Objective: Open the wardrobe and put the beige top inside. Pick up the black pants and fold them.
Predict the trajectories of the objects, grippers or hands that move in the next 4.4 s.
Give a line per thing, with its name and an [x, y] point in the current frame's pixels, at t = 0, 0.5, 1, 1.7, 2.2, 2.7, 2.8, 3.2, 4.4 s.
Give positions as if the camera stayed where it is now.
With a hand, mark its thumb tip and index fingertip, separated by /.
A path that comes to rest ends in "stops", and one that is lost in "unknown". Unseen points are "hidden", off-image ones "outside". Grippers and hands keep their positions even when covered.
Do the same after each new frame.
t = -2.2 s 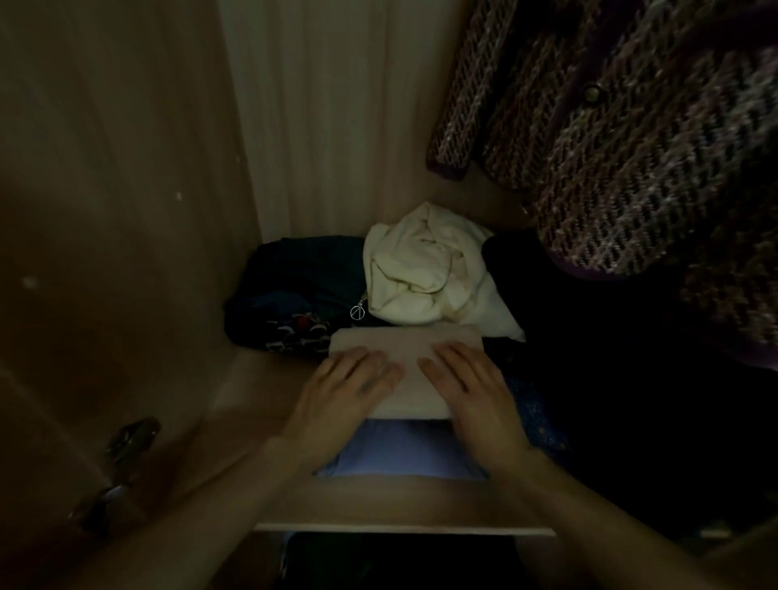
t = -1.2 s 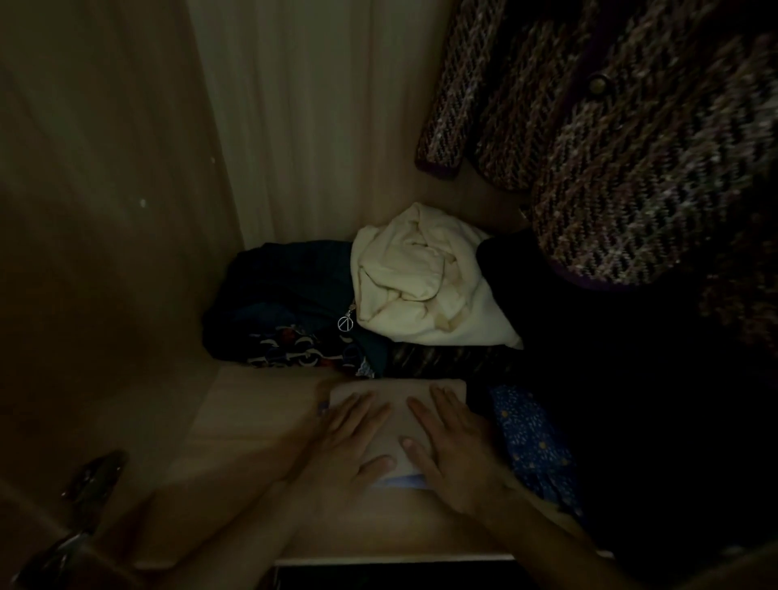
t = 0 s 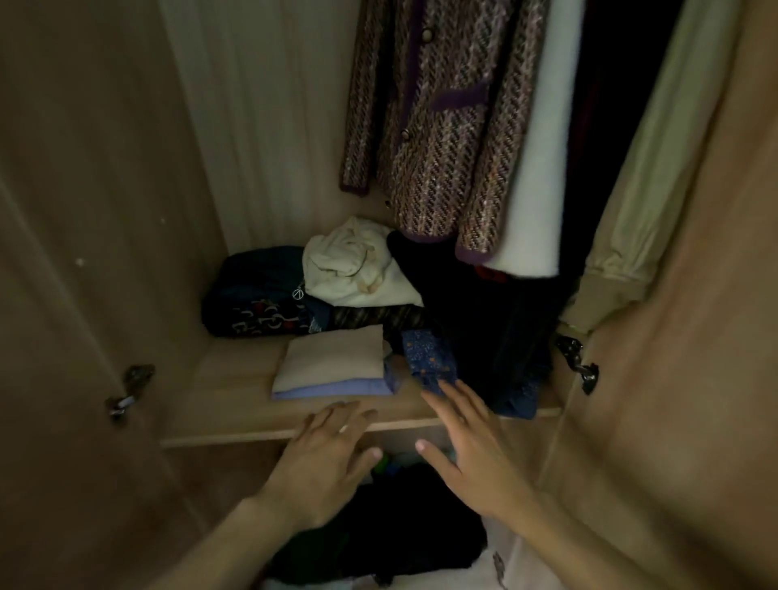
left hand: [378, 446]/[377, 407] [438, 567]/[438, 512] outside unknown
right hand: [421, 437]/[424, 389] [505, 569]/[519, 486] outside unknown

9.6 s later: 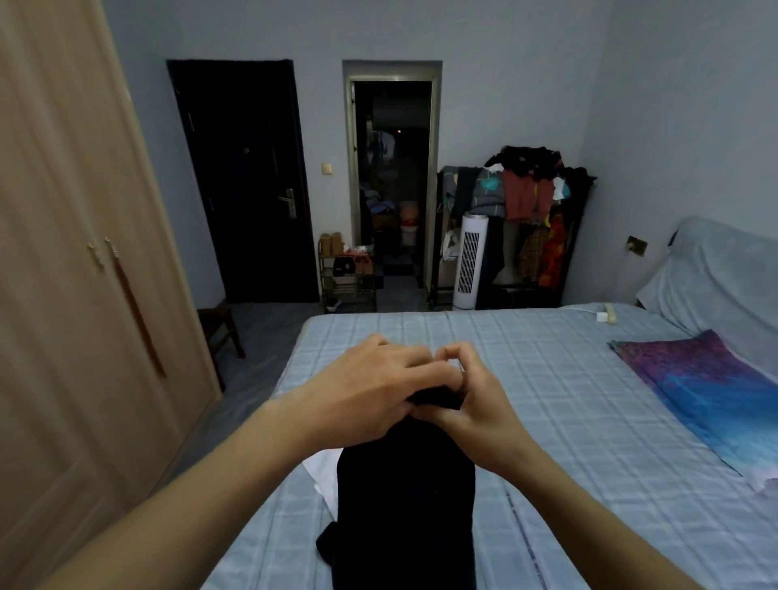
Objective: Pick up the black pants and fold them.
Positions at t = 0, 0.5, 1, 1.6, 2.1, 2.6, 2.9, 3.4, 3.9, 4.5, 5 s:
black drawstring pants: [405, 499] [414, 503] [402, 458] [370, 447] [382, 450] [425, 435] [427, 441] [417, 452] [342, 477] outside hidden
left hand: [424, 397]/[458, 382] [421, 382]/[427, 378] [408, 330]/[406, 319] [350, 300]/[345, 293] [280, 350]/[298, 336] [294, 385]/[290, 380] [288, 353]/[281, 355] [259, 339]/[292, 356] [228, 370]/[229, 360] [123, 431]/[103, 418] unknown
right hand: [411, 405]/[432, 366] [414, 406]/[425, 366] [429, 484]/[440, 432] [449, 467]/[444, 457] [503, 371]/[513, 368] [520, 296]/[543, 301] [541, 342]/[547, 328] [565, 353]/[573, 349] [557, 435]/[574, 418] [725, 482]/[773, 483] unknown

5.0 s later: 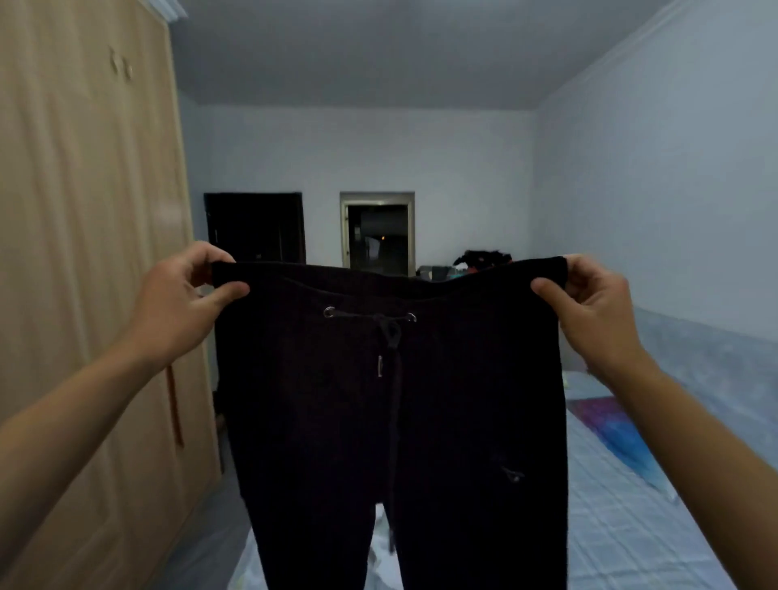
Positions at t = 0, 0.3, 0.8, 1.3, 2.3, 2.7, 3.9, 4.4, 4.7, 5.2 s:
black drawstring pants: [395, 426] [340, 438] [330, 513] outside outside outside [385, 523] [453, 425] [435, 394] [422, 277]
left hand: [246, 287]/[235, 274] [146, 249]/[134, 232] [233, 356]/[225, 351] [309, 421]/[292, 416] [250, 505]/[254, 437] [282, 437]/[281, 384] [368, 376]/[360, 336] [419, 325]/[413, 304] [417, 321]/[415, 312] [408, 223]/[404, 212]
right hand: [534, 280]/[537, 269] [550, 222]/[555, 212] [450, 348]/[459, 350] [332, 410]/[340, 407] [361, 411]/[358, 386] [400, 390]/[404, 359] [457, 386]/[458, 350] [493, 320]/[495, 302] [460, 321]/[461, 312] [451, 222]/[456, 213]

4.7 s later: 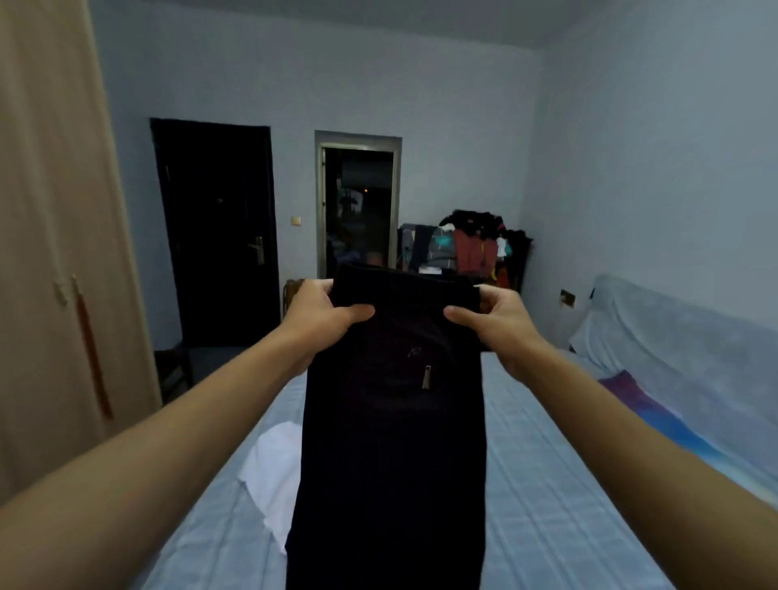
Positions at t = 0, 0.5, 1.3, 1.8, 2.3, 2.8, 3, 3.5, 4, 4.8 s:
black drawstring pants: [395, 432] [390, 237] outside outside outside outside outside outside outside outside
left hand: [375, 310]/[372, 295] [371, 143]/[364, 121] outside outside outside [379, 589]/[373, 576] outside/[361, 572] outside outside outside
right hand: [444, 312]/[448, 298] [442, 147]/[452, 130] outside outside outside [428, 581]/[433, 572] outside/[437, 574] outside outside outside

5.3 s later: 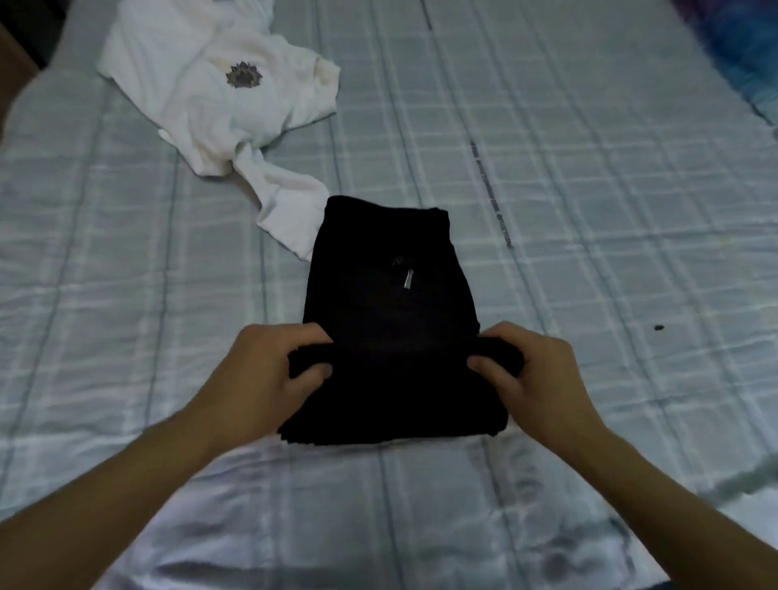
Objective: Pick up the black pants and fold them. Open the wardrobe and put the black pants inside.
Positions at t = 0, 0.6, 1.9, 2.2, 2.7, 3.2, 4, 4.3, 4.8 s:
black drawstring pants: [391, 335] [392, 277] [388, 268] [374, 260] hidden hidden hidden hidden hidden
left hand: [326, 369]/[347, 359] [346, 223]/[338, 194] [323, 313]/[345, 304] [261, 267]/[299, 247] unknown
right hand: [473, 360]/[474, 352] [436, 231]/[440, 196] [460, 341]/[431, 299] [468, 288]/[436, 249] unknown

